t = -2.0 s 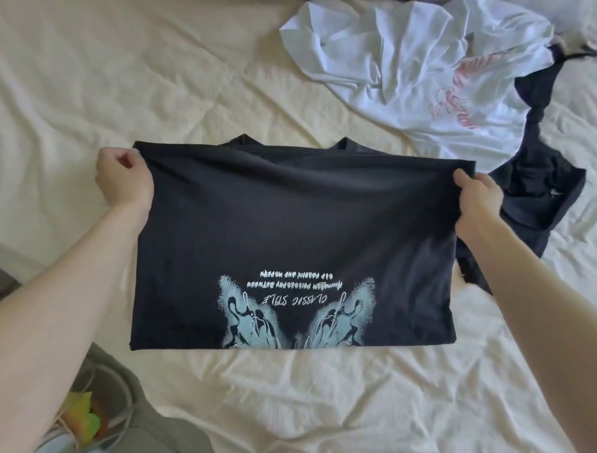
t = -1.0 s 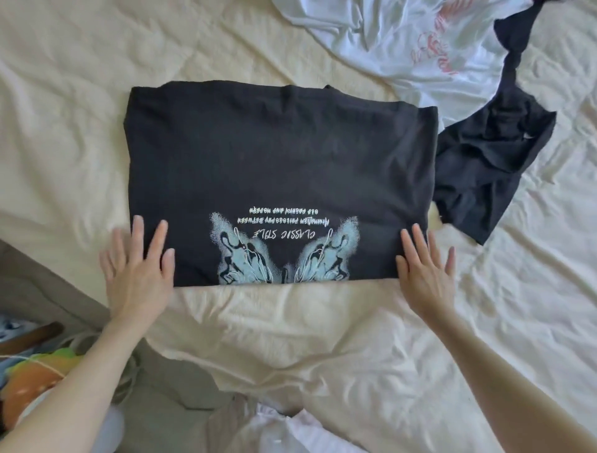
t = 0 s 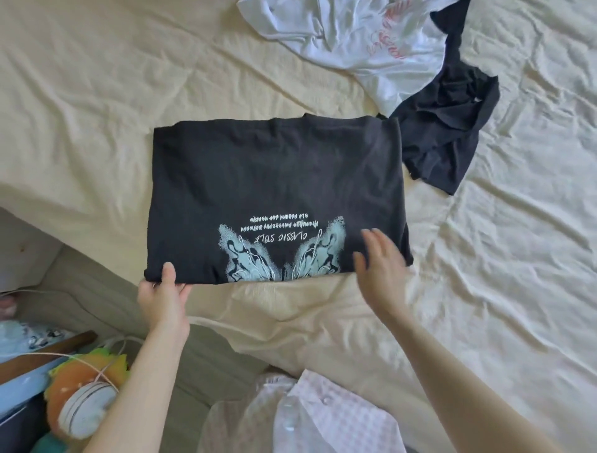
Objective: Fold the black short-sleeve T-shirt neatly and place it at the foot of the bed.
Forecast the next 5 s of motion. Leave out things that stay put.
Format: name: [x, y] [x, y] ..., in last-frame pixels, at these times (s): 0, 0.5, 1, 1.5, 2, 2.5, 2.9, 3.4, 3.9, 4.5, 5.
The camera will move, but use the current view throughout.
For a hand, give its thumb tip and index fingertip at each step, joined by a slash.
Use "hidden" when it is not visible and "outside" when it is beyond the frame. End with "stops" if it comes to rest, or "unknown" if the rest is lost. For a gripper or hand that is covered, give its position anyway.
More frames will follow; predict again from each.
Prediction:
black butterfly-print T-shirt: [278, 199] [339, 195] [344, 191] [345, 194] [355, 280] [350, 252] [345, 245] [342, 244] [342, 245] [348, 253] [371, 341]
left hand: [171, 265]/[170, 262] [390, 224]/[384, 217] [298, 272]/[320, 240] [286, 278]/[314, 246] [303, 347]/[316, 337] [300, 223]/[291, 217] [340, 247]/[338, 219] [337, 240]/[335, 211] [286, 234]/[285, 229] [294, 257]/[299, 260] [283, 329]/[286, 332]
right hand: [359, 255]/[366, 235] [428, 207]/[396, 212] [408, 231]/[413, 238] [395, 246]/[394, 248] [413, 352]/[418, 353] [420, 238]/[418, 238] [363, 242]/[366, 217] [357, 235]/[361, 209] [402, 230]/[395, 241] [405, 249]/[400, 241] [480, 375]/[464, 346]

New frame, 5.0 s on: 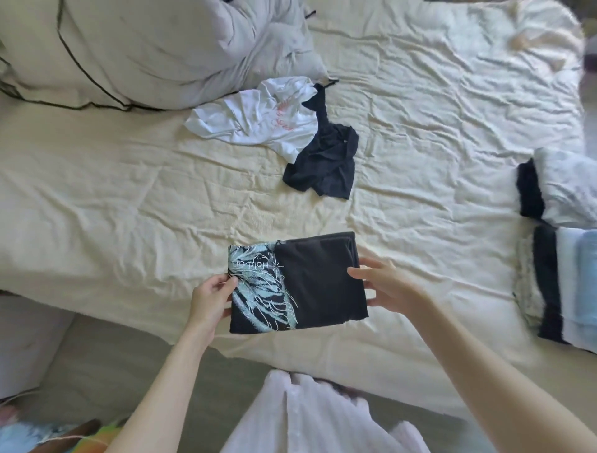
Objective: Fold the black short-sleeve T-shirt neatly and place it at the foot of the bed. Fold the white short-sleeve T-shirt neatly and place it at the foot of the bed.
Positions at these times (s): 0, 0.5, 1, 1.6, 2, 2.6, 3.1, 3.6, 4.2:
black butterfly-print T-shirt: [297, 283] [395, 267] [560, 253] [594, 179] [573, 189] [572, 181] [572, 181] [572, 181] hidden
left hand: [235, 278]/[236, 278] [340, 231]/[343, 233] [563, 187]/[552, 188] outside [593, 189]/[594, 173] [582, 200]/[582, 182] [476, 216]/[465, 184] [246, 247]/[238, 214] [251, 200]/[245, 179]
right hand: [348, 272]/[341, 263] [478, 295]/[468, 282] outside outside [591, 216]/[591, 208] outside [556, 193]/[554, 160] [325, 201]/[322, 167] [295, 139]/[297, 128]

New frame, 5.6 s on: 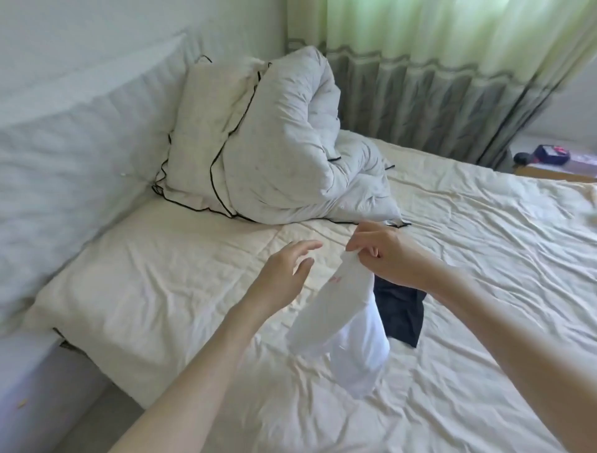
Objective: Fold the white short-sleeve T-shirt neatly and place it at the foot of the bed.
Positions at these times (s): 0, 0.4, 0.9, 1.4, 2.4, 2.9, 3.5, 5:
white T-shirt with pink lettering: [345, 322] [341, 326] [277, 320] [278, 282] [243, 271] [259, 313] [278, 398] [284, 366]
left hand: [310, 258]/[321, 241] [313, 282]/[290, 269] [213, 375]/[198, 383] [160, 254]/[154, 244] outside [45, 320]/[57, 309] [68, 436]/[85, 426] [199, 308]/[198, 308]
right hand: [362, 247]/[344, 252] [323, 214]/[292, 243] [328, 186]/[298, 212] [267, 185]/[298, 128] [252, 139]/[267, 140] [276, 219]/[281, 238] [331, 376]/[346, 387] [264, 318]/[266, 302]

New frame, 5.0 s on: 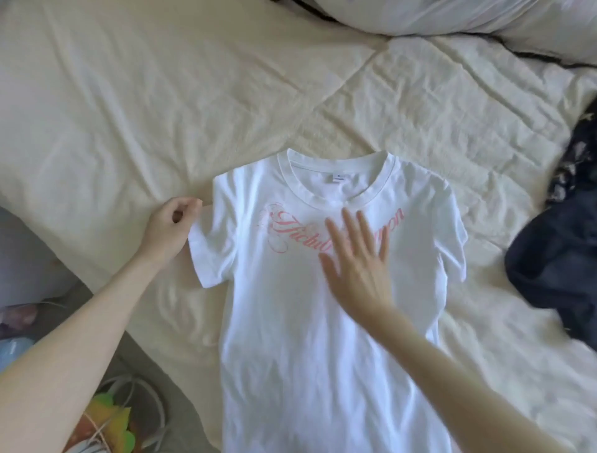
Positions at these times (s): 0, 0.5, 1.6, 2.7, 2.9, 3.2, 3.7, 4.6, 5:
white T-shirt with pink lettering: [331, 304] [326, 312] [328, 314] [330, 313] [328, 305] [326, 302] [332, 296] [346, 312] [342, 304]
left hand: [198, 203]/[198, 200] [164, 201]/[164, 201] [317, 317]/[309, 266] [324, 296]/[324, 269] [406, 266]/[413, 251] [463, 297]/[467, 283] [460, 294]/[470, 289] [430, 197]/[411, 206] [434, 183]/[419, 173]
right hand: [323, 253]/[331, 221] [257, 313]/[264, 273] [472, 245]/[479, 242] [497, 262]/[483, 272] [482, 255]/[465, 265] [487, 233]/[480, 240] [499, 212]/[493, 217] [434, 283]/[453, 255] [434, 302]/[425, 291]

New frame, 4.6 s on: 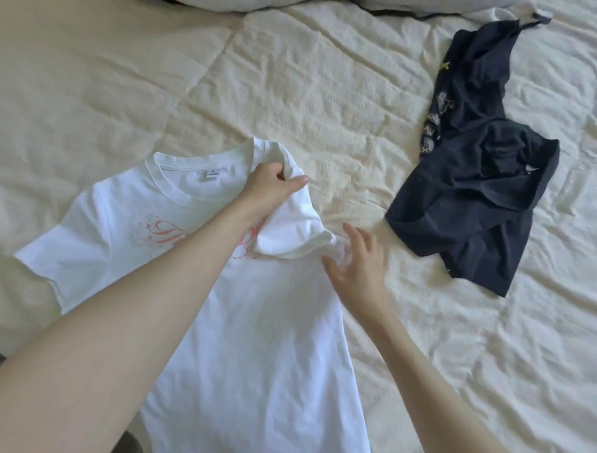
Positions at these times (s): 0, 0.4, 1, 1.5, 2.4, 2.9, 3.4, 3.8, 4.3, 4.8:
white T-shirt with pink lettering: [243, 304] [240, 297] [242, 304] [234, 309] [219, 315] [211, 316] [215, 306] [229, 305] [226, 331] [229, 412]
left hand: [305, 173]/[286, 186] [311, 158]/[299, 150] [239, 223]/[238, 204] [35, 232]/[23, 235] [140, 282]/[127, 276] [132, 279]/[125, 276] [136, 323]/[133, 332] [156, 409]/[156, 409] outside outside
right hand: [325, 255]/[341, 225] [334, 273]/[321, 264] [291, 285]/[303, 254] [93, 327]/[88, 283] [167, 273]/[162, 283] [118, 235]/[126, 203] [167, 312]/[162, 276] [319, 401]/[335, 380] [349, 431]/[349, 438] outside

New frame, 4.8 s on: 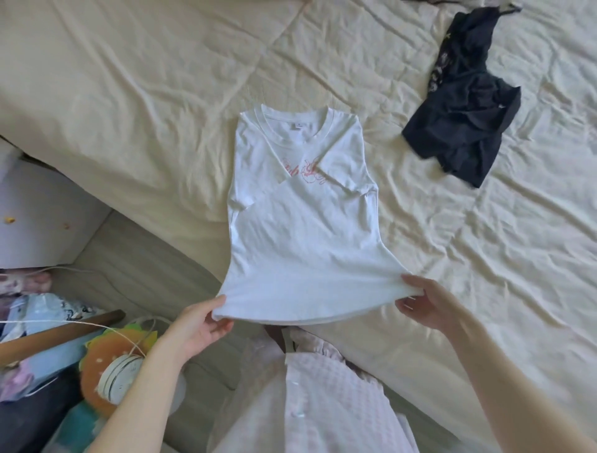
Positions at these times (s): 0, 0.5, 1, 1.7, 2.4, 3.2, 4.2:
white T-shirt with pink lettering: [306, 219] [297, 157] [296, 153] [323, 126] [340, 151] [349, 211] [338, 211]
left hand: [227, 298]/[230, 298] [211, 127]/[214, 129] [234, 187]/[234, 196] [328, 140]/[317, 132] [299, 209]/[311, 198] [309, 196]/[311, 198] [301, 193]/[304, 206]
right hand: [397, 280]/[399, 280] [387, 113]/[387, 116] [366, 187]/[366, 197] [376, 157]/[353, 167] [368, 177]/[365, 181] [400, 202]/[391, 210] [375, 205]/[379, 211]

